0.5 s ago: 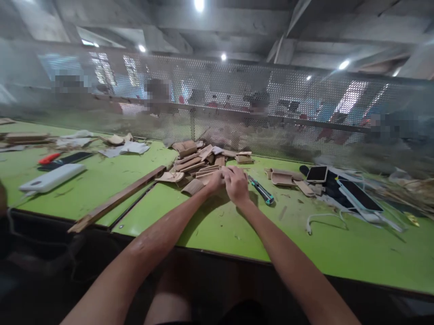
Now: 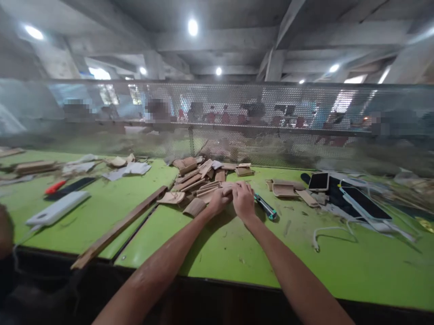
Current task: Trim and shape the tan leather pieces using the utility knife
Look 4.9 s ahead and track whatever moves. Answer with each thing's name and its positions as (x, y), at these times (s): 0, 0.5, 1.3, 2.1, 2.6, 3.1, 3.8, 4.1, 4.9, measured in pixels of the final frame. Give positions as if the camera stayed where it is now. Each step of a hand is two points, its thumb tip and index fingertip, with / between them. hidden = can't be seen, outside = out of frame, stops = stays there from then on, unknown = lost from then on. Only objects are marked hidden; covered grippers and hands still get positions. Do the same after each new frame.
right hand: (232, 187)/(228, 186) (233, 187)/(231, 188) (234, 187)/(230, 182) (230, 189)/(226, 189) (225, 193)/(225, 186) (226, 190)/(223, 184) (229, 186)/(225, 184) (232, 185)/(227, 185) (233, 185)/(227, 186)

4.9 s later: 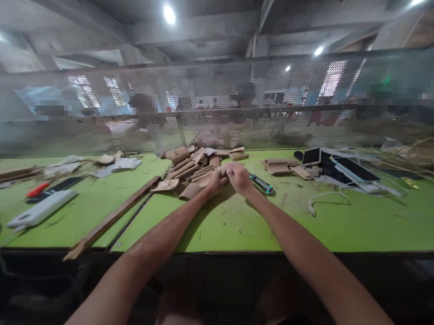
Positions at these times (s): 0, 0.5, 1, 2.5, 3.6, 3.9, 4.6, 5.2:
left hand: (229, 178)/(228, 178) (231, 177)/(230, 178) (231, 177)/(230, 177) (231, 178)/(231, 176) (235, 174)/(235, 173) stops
right hand: (229, 165)/(223, 168) (230, 164)/(226, 168) (230, 163)/(227, 164) (232, 163)/(230, 167) (230, 163)/(227, 156) (229, 163)/(224, 159) stops

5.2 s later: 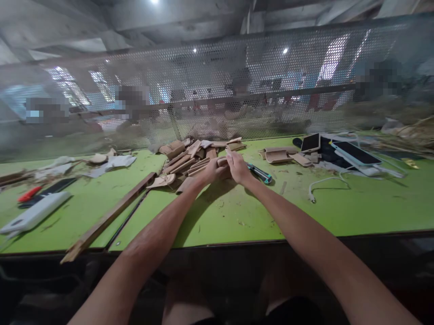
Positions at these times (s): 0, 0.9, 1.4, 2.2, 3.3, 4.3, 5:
curved tan leather piece: (223, 164) (224, 165) (227, 165) (228, 164) (231, 165) stops
left hand: (230, 166)/(234, 163) (227, 169)/(235, 160) (230, 168)/(237, 160) (232, 167)/(237, 163) (235, 166)/(238, 163) (239, 169)/(242, 167) (237, 171)/(242, 168)
right hand: (226, 155)/(222, 150) (228, 154)/(223, 151) (231, 152)/(226, 153) (231, 151)/(228, 153) (237, 151)/(237, 148) (237, 152)/(232, 156) (236, 152)/(232, 158)

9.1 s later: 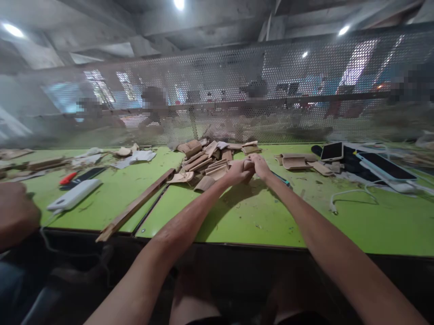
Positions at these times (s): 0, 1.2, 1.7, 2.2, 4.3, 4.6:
left hand: (252, 171)/(254, 170) (252, 171)/(256, 170) (251, 171)/(256, 162) (252, 170)/(256, 168) (264, 177)/(259, 174) (261, 176)/(264, 173)
right hand: (252, 156)/(247, 161) (252, 156)/(248, 159) (253, 156)/(249, 159) (252, 157)/(247, 162) (257, 155)/(258, 160) (260, 157)/(261, 163)

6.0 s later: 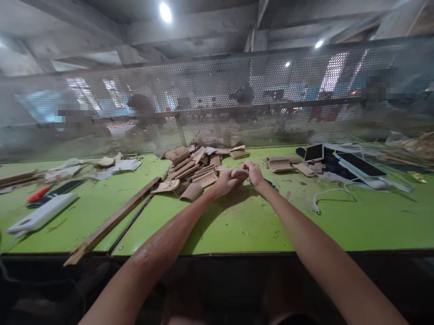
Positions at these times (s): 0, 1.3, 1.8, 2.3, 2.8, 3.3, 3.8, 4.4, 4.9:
right hand: (245, 162)/(244, 169) (242, 161)/(241, 168) (242, 161)/(241, 168) (245, 161)/(243, 166) (249, 155)/(245, 160) (243, 161)/(239, 168) (250, 161)/(247, 164) (249, 162)/(247, 167) (246, 161)/(246, 168)

